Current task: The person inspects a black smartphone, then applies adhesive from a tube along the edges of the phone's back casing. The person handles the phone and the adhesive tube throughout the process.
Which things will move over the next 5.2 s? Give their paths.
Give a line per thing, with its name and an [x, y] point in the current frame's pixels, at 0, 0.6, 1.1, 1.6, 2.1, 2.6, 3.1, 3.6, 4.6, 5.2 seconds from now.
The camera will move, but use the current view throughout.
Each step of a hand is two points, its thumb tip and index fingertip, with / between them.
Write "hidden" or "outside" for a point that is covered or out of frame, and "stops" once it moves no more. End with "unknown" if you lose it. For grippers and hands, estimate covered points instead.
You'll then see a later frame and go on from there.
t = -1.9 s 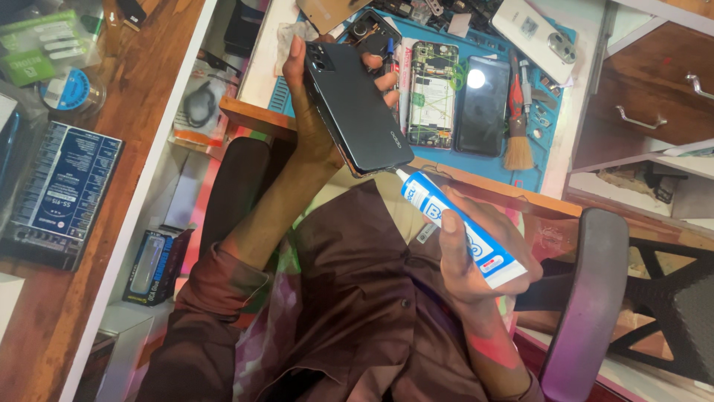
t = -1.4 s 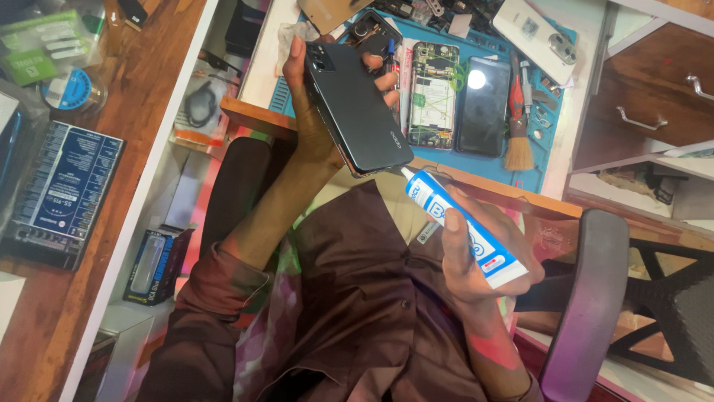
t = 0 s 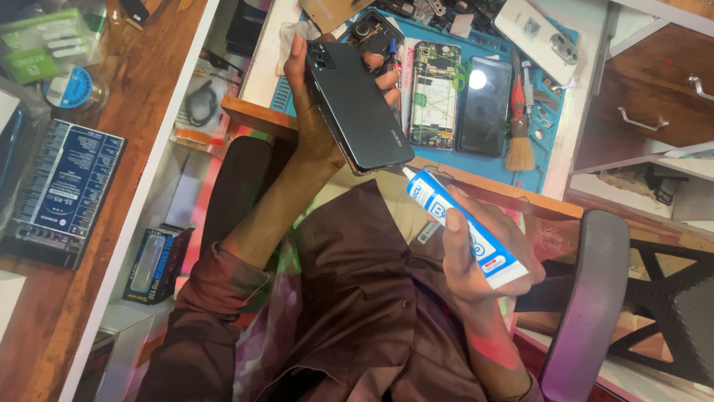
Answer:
black smartphone: [357, 106] [358, 106] [356, 107] [412, 147] [454, 173] [461, 165] [474, 138] [468, 135] [451, 161] [438, 143]
blue and white adhesive tube: [464, 228] [467, 226] [488, 226] [582, 193] [476, 202] [472, 204] [481, 194] [504, 214] [673, 228] [559, 226]
left hand: [289, 44]/[348, 43] [291, 47]/[352, 42] [287, 42]/[359, 47] [426, 170]/[412, 99] [463, 228]/[477, 143] [462, 236]/[487, 144] [505, 193]/[495, 119] [527, 150]/[472, 102] [472, 189]/[450, 126] [446, 179]/[456, 107]
right hand: [455, 207]/[468, 190] [459, 204]/[470, 189] [493, 203]/[504, 193] [579, 174]/[563, 172] [406, 235]/[439, 159] [406, 226]/[456, 172] [426, 186]/[489, 151] [455, 171]/[499, 157] [683, 228]/[651, 169] [609, 255]/[558, 172]

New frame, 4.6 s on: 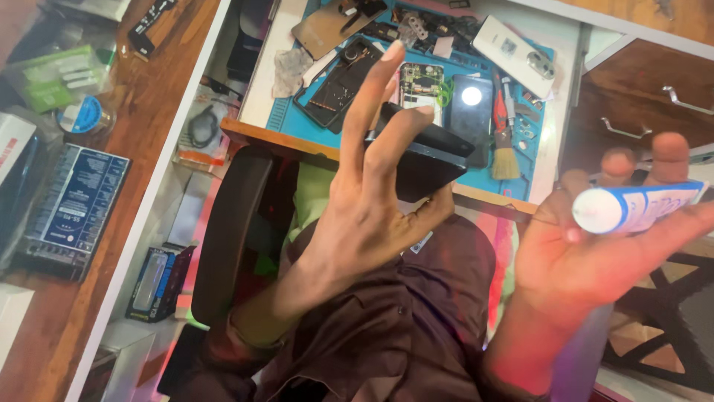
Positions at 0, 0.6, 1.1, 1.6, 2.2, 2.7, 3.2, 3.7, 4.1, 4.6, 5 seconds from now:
black smartphone: [424, 154] [415, 141] [406, 140] [405, 140] [401, 140] stops
blue and white adhesive tube: [638, 208] [531, 212] [527, 209] [525, 208] [518, 212] [517, 216] [516, 216] [514, 217] stops
left hand: [449, 182]/[415, 120] [428, 176]/[424, 105] [421, 174]/[427, 119] [419, 178]/[423, 125] [418, 180]/[422, 124] [416, 178]/[417, 124] [418, 179]/[417, 123] [414, 178]/[414, 121] [414, 180]/[413, 118] [414, 177]/[408, 117] [414, 177]/[407, 116]
right hand: [643, 206]/[616, 155] [574, 233]/[530, 163] [571, 215]/[512, 164] [560, 207]/[509, 170] [543, 208]/[508, 174] [540, 208]/[509, 174] [540, 210]/[505, 173] [537, 208]/[505, 173] [535, 209]/[508, 176] stops

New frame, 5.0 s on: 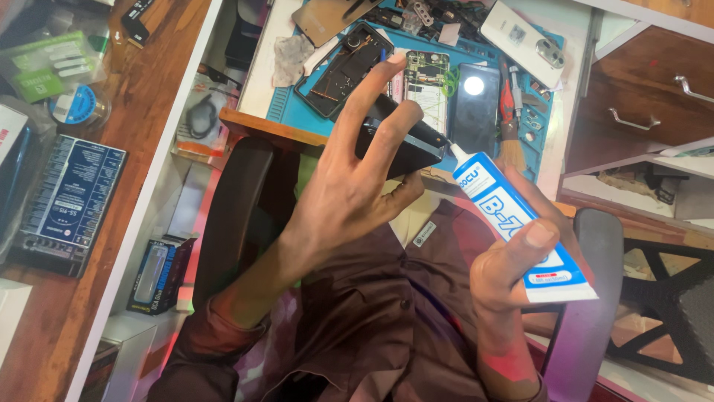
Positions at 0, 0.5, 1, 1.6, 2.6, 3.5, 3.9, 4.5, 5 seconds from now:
black smartphone: [402, 141] [402, 145] [401, 153] [401, 156] [401, 156] [401, 157] [396, 155] [416, 181] [416, 189]
blue and white adhesive tube: [517, 223] [513, 225] [507, 225] [501, 225] [483, 235] [477, 242] [531, 237] [506, 202] [504, 219]
left hand: [418, 177]/[413, 115] [419, 178]/[410, 112] [426, 179]/[400, 114] [426, 179]/[395, 110] [431, 176]/[388, 102] [433, 178]/[390, 106] [431, 173]/[381, 100] [452, 181]/[392, 127] [413, 163]/[382, 130]
right hand: [544, 217]/[516, 179] [541, 218]/[515, 177] [532, 221]/[513, 171] [522, 221]/[506, 174] [500, 228]/[493, 180] [487, 234]/[488, 188] [568, 249]/[541, 191] [558, 222]/[510, 166] [554, 244]/[511, 185]

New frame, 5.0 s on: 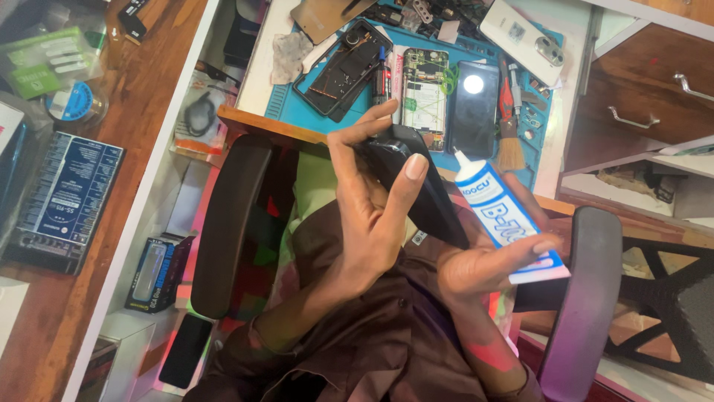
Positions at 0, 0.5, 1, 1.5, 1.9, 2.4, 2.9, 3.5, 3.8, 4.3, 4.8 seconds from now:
black smartphone: [418, 188] [405, 173] [405, 169] [399, 165] [401, 167] [397, 164] [391, 160] [386, 156] [384, 152] [379, 147] [376, 145]
blue and white adhesive tube: [507, 219] [477, 252] [471, 250] [465, 251] [466, 252] [466, 253] [463, 254] [461, 253] [460, 248] [454, 241] [453, 243]
left hand: [416, 162]/[385, 127] [411, 154]/[376, 121] [417, 156]/[379, 122] [412, 156]/[372, 123] [415, 159]/[373, 126] [411, 155]/[369, 122] [406, 153]/[364, 118] [396, 144]/[357, 111] [389, 139]/[354, 106] [383, 132]/[351, 100] [377, 129]/[346, 98]
right hand: [557, 245]/[514, 184] [495, 271]/[493, 204] [483, 261]/[486, 204] [477, 257]/[481, 208] [477, 257]/[481, 208] [477, 258]/[479, 210] [475, 256]/[478, 211] [468, 253]/[475, 209] [467, 246]/[470, 206] [461, 237]/[467, 202] [458, 238]/[466, 201]

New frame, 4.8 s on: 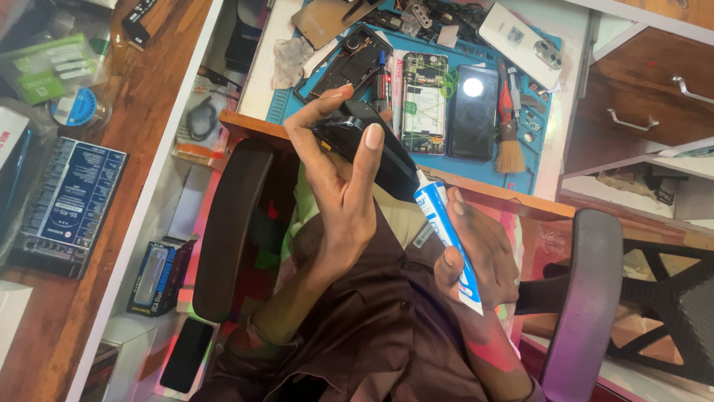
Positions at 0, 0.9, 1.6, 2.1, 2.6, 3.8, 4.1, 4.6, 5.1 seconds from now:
black smartphone: [371, 148] [366, 145] [363, 141] [362, 141] [363, 141] [357, 140] [356, 140] [354, 140] [350, 140]
left hand: [372, 132]/[341, 103] [362, 123]/[333, 99] [354, 118]/[324, 95] [352, 115]/[322, 94] [354, 118]/[324, 93] [343, 118]/[313, 94] [343, 118]/[313, 95] [342, 119]/[307, 92] [334, 116]/[299, 92]

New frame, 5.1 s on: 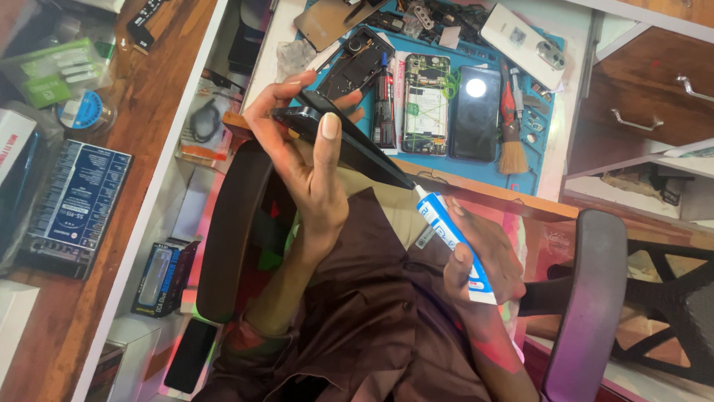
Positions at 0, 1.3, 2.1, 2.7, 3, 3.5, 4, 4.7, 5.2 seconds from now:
black smartphone: [346, 141] [365, 174] [375, 184] [382, 196] [387, 199] [402, 154] [424, 149] [412, 154] [394, 158]
blue and white adhesive tube: [457, 243] [494, 166] [502, 154] stops
left hand: [329, 117]/[295, 93] [339, 140]/[323, 108] [385, 197]/[359, 133] [406, 239]/[382, 150] [408, 245]/[385, 152] [402, 211]/[389, 99] [408, 169]/[404, 108] [397, 154]/[394, 107] [352, 126]/[355, 91]
right hand: [460, 238]/[459, 211] [495, 131]/[506, 119] [401, 254]/[392, 167] [401, 269]/[389, 173] [403, 264]/[393, 174] [398, 225]/[424, 147] [416, 198]/[471, 137] [410, 203]/[463, 147] [448, 203]/[448, 157]

